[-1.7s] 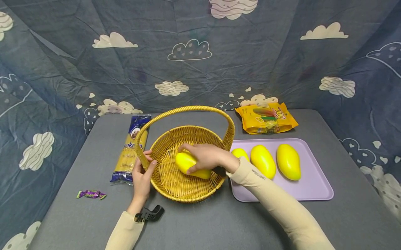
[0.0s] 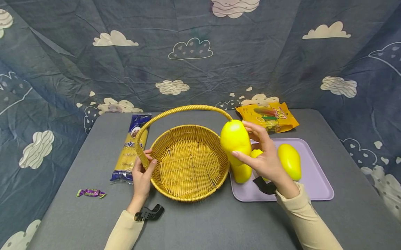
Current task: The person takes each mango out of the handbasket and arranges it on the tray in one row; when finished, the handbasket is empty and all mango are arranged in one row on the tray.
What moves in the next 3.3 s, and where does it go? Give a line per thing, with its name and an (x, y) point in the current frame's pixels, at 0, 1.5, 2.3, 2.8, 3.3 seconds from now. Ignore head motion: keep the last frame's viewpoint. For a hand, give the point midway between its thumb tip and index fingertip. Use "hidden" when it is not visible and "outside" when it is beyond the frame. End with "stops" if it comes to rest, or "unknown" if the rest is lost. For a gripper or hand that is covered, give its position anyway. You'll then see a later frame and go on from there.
yellow mango: (236, 142) (314, 151) (313, 160) stops
right hand: (245, 139) (321, 143) (317, 150) stops

